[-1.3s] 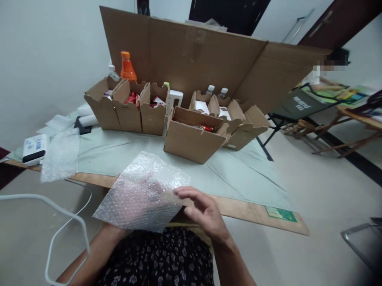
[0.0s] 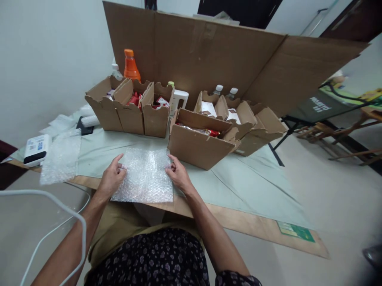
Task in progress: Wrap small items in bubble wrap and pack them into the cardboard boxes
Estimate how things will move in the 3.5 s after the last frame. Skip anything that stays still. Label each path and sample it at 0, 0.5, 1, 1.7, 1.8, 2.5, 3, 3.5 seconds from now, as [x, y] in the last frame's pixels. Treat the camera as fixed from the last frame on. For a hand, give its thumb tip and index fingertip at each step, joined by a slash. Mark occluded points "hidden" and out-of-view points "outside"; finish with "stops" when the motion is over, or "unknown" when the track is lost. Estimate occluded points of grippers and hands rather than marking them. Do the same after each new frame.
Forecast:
clear bubble wrap sheet: [145, 175] [145, 177] [144, 172] [153, 178] [154, 176] [154, 175] [156, 168] [156, 166]
left hand: [128, 170]/[122, 155] [125, 184]/[124, 175] [113, 189]/[120, 175] [129, 178]/[129, 181] [132, 176]/[131, 178] [132, 168]/[129, 170] [144, 188]/[156, 174] [147, 180]/[151, 177]
right hand: [167, 170]/[166, 155] [175, 190]/[164, 182] [175, 189]/[169, 171] [175, 183]/[173, 179] [175, 180]/[174, 174] [173, 176]/[171, 169] [167, 181]/[162, 178] [176, 176]/[176, 169]

